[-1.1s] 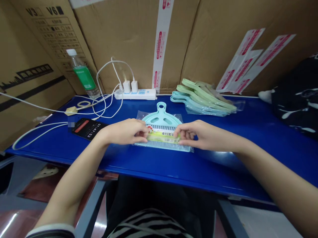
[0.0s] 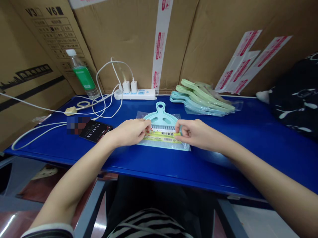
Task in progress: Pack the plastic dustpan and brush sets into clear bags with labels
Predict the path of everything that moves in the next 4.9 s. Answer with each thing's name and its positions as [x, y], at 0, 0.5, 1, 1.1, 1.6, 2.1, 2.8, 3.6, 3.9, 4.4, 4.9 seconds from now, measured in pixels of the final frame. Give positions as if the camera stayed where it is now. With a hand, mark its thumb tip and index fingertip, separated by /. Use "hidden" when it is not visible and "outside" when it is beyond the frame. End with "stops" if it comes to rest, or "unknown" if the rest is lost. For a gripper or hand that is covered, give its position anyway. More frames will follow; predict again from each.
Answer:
left hand: [142, 132]/[146, 134] [142, 134]/[160, 140] [143, 134]/[159, 139] [143, 134]/[159, 139] [146, 135]/[158, 138] [133, 132]/[146, 138] [128, 130]/[139, 137] [153, 125]/[150, 127] [151, 129]/[152, 132] [149, 135]/[154, 140] [137, 136]/[145, 137]
right hand: [176, 136]/[179, 135] [182, 138]/[182, 136] [177, 135]/[168, 137] [172, 138]/[162, 140] [175, 142]/[166, 141] [189, 137]/[177, 142] [196, 136]/[178, 140] [172, 127]/[174, 133] [174, 134]/[170, 137] [169, 142]/[168, 144] [184, 139]/[182, 145]

